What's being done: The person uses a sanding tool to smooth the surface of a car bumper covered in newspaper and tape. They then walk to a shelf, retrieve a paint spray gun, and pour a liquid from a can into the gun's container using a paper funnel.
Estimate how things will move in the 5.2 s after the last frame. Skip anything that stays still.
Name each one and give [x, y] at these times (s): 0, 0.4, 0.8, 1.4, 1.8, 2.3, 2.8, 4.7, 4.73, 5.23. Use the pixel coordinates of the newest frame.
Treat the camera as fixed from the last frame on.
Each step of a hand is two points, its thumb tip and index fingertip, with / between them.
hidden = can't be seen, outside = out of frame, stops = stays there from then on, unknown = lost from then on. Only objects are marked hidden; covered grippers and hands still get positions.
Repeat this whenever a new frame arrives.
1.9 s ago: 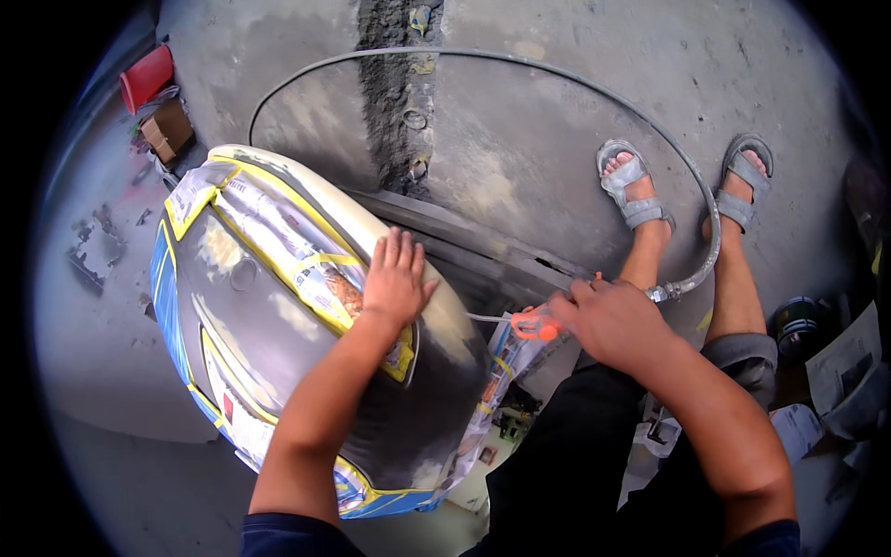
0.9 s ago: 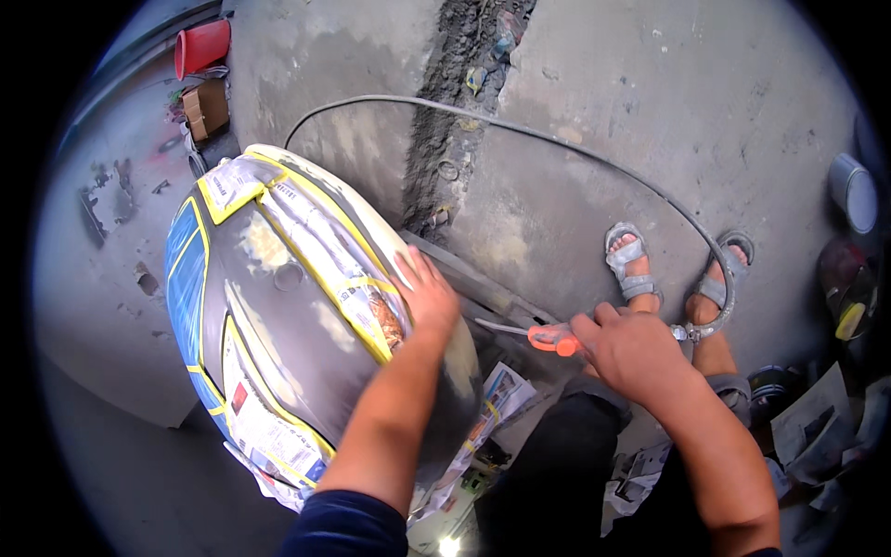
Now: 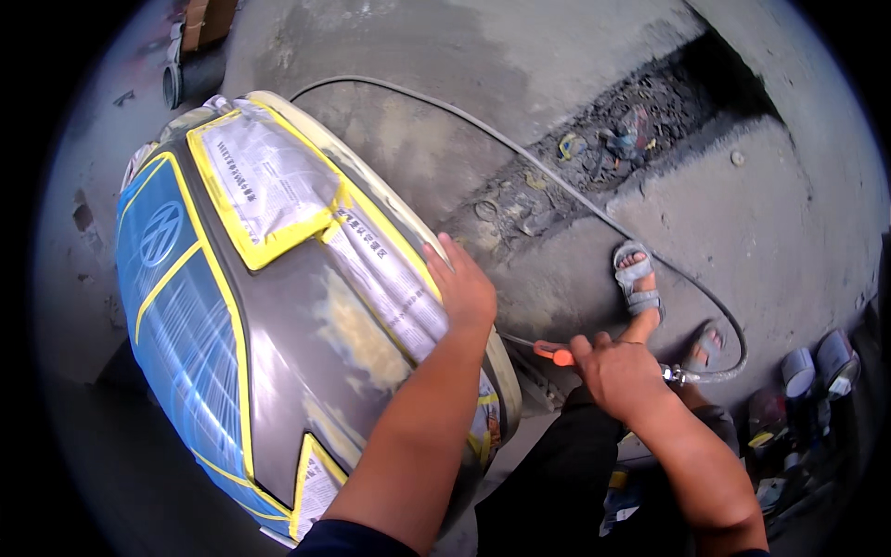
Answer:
orange air blow gun: [555, 352] [476, 230] [417, 172] [316, 77] [334, 69] [320, 58] [219, 37] [192, 29] [192, 30] [177, 53]
gray air hose: [571, 191] [511, 150] [431, 94] [337, 46] [335, 46] [317, 46] [227, 32] [209, 34] [210, 33] [202, 48]
left hand: [465, 267]/[445, 241] [405, 215]/[383, 195] [425, 217]/[396, 198] [297, 118]/[290, 111] [358, 168]/[346, 159] [316, 129]/[298, 121] [204, 120]/[205, 112] [158, 167]/[141, 183] [157, 170]/[140, 187] [198, 135]/[195, 130]
right hand: [587, 361]/[591, 353] [527, 234]/[524, 222] [459, 171]/[462, 159] [340, 66]/[344, 60] [355, 57]/[359, 52] [330, 46]/[337, 41] [213, 34]/[228, 21] [190, 18]/[203, 11] [188, 21]/[202, 13] [174, 45]/[185, 37]

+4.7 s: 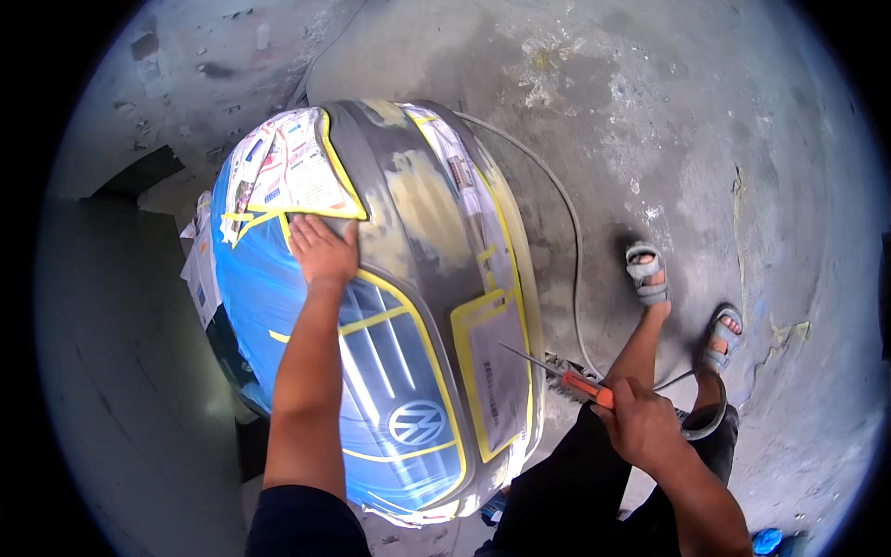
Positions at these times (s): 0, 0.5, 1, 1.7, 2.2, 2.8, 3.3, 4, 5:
orange air blow gun: [590, 389] [546, 309] [573, 288] [496, 143] [456, 75] [425, 38] [393, 50] [423, 48] [440, 54]
gray air hose: [579, 244] [541, 186] [572, 181] [519, 88] [477, 47] [438, 24] [409, 43] [438, 48] [456, 54]
left hand: [356, 226]/[311, 216] [452, 265]/[439, 226] [460, 311]/[476, 295] [374, 124]/[354, 113] [398, 125]/[390, 116] [338, 119]/[321, 124] [362, 120]/[356, 122] [387, 119]/[378, 119] [394, 130]/[392, 137]
right hand: [599, 408]/[611, 389] [559, 326]/[574, 310] [609, 302]/[612, 291] [518, 151]/[527, 139] [474, 70]/[485, 66] [433, 30]/[444, 29] [396, 41]/[405, 40] [430, 37]/[435, 36] [450, 43]/[456, 42]

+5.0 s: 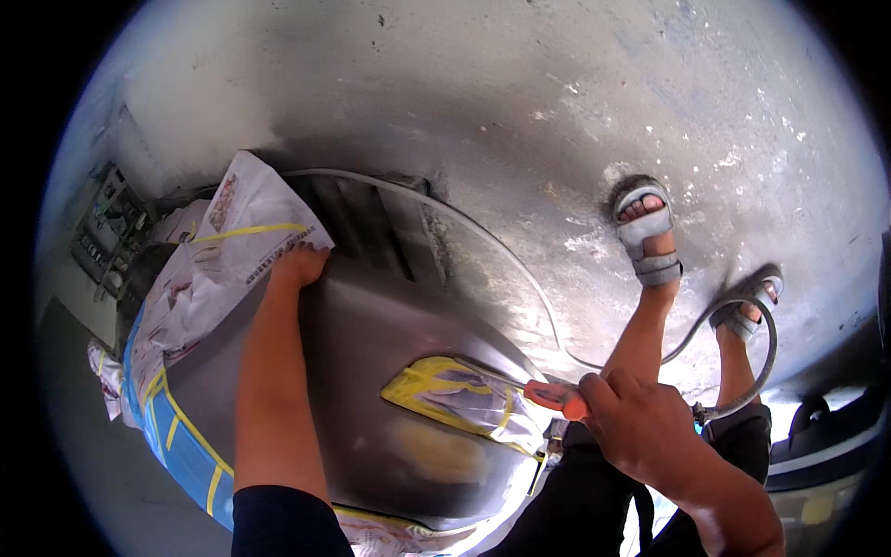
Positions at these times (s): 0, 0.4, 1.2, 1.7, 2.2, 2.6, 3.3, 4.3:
orange air blow gun: [557, 398] [586, 401] [634, 408] [646, 430] [637, 433] [659, 482] outside hidden
gray air hose: [543, 299] [784, 330] [804, 361] [796, 380] [782, 377] [776, 451] outside hidden
left hand: [329, 256]/[322, 249] [450, 308]/[432, 306] [512, 369]/[492, 335] [504, 379]/[494, 340] [553, 416]/[546, 406] [616, 412]/[616, 418] unknown
right hand: [595, 418]/[596, 393] [616, 419]/[620, 397] [657, 422]/[663, 407] [666, 432]/[671, 425] [657, 438]/[659, 425] [676, 486]/[676, 480] unknown

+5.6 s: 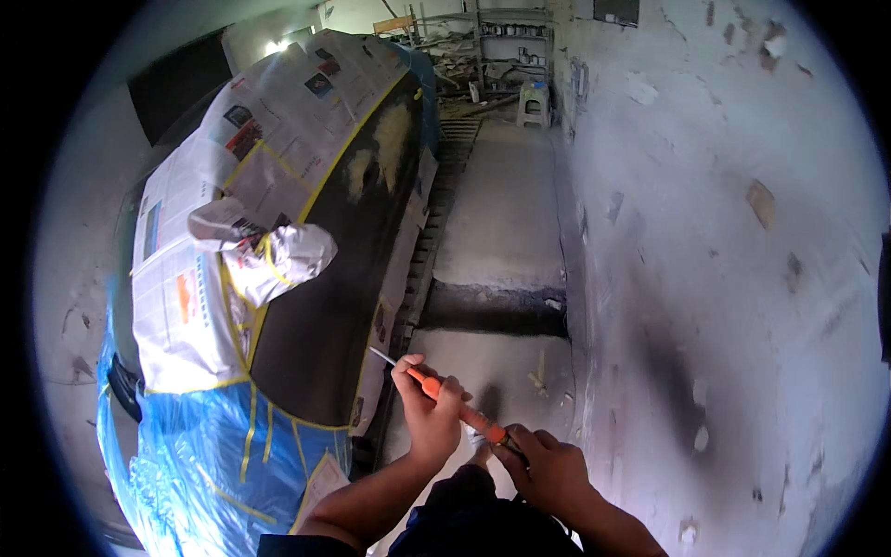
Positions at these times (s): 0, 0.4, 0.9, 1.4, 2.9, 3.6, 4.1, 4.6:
orange air blow gun: [434, 389] [470, 228] [484, 141] [464, 123] [469, 70] [447, 69] [436, 65] [438, 57]
gray air hose: [518, 454] [529, 249] [536, 168] [550, 109] hidden [506, 42] [484, 39] [480, 46]
left hand: [452, 381]/[424, 355] [483, 212]/[467, 198] [496, 125]/[485, 112] [472, 111]/[465, 104] [473, 64]/[467, 60] [451, 62]/[443, 60] [440, 57]/[433, 59] [442, 51]/[438, 53]
right hand: [501, 453]/[511, 426] [517, 247]/[528, 242] [540, 159]/[539, 164] [555, 101]/[558, 101] unknown

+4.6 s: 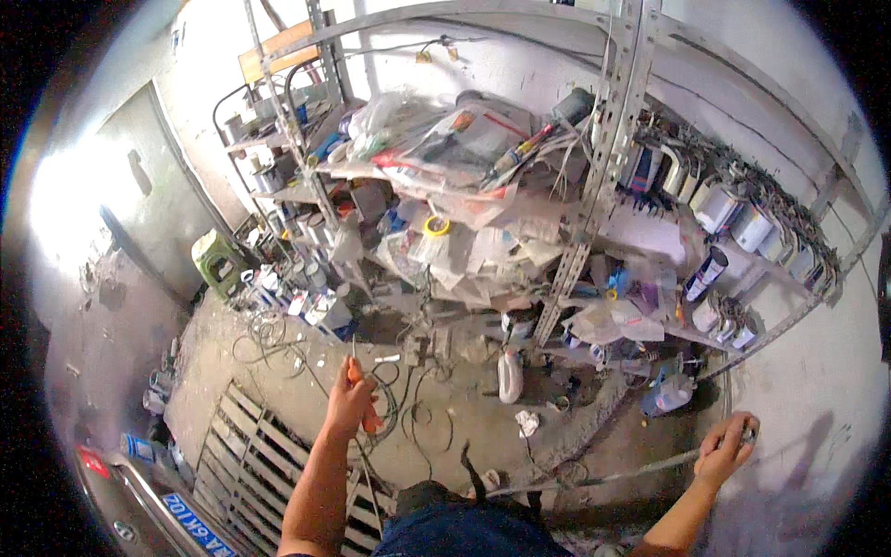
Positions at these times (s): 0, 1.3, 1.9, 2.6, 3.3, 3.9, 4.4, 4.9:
orange air blow gun: [356, 379] [411, 137] [411, 137] [411, 137] [411, 137] hidden hidden hidden
gray air hose: [620, 475] [536, 368] [526, 349] [310, 335] [247, 344] [267, 323] [235, 335] [193, 351]
paint spray gun with gray cup: [554, 125] [559, 119] [494, 110] [216, 181] [149, 229] [193, 291] [178, 308] [139, 336]
left hand: [366, 381]/[352, 360] [552, 149]/[549, 149] [457, 165]/[454, 164] [227, 199]/[227, 204] [166, 237]/[164, 248] [219, 306]/[223, 310] [207, 330]/[202, 337] [183, 385]/[186, 389]
right hand: [741, 418]/[731, 430] [581, 361]/[582, 368] [532, 334]/[539, 323] [312, 327]/[310, 317] [233, 319]/[239, 316] [250, 328]/[239, 301] [208, 329]/[203, 323] [168, 349]/[169, 350]

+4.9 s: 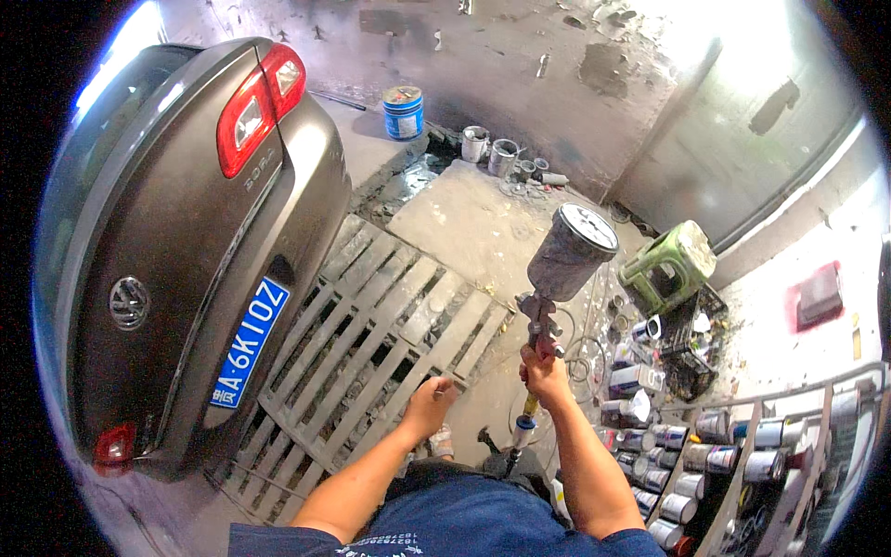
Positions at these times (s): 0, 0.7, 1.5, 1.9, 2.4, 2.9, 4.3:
gray air hose: [511, 462] [569, 281] hidden hidden hidden hidden hidden
paint spray gun with gray cup: [543, 306] [557, 175] [504, 142] [529, 106] [569, 104] [559, 88] [517, 56]
left hand: [452, 390]/[449, 383] [571, 203]/[551, 185] [511, 148]/[502, 142] [534, 141]/[527, 129] [559, 143]/[565, 136] [553, 117]/[549, 110] [528, 76]/[520, 62]
right hand: [524, 350]/[524, 345] [548, 205]/[545, 196] [518, 81]/[525, 74] [524, 82]/[535, 75] [588, 72]/[578, 66] [582, 76]/[575, 61] [527, 50]/[524, 33]

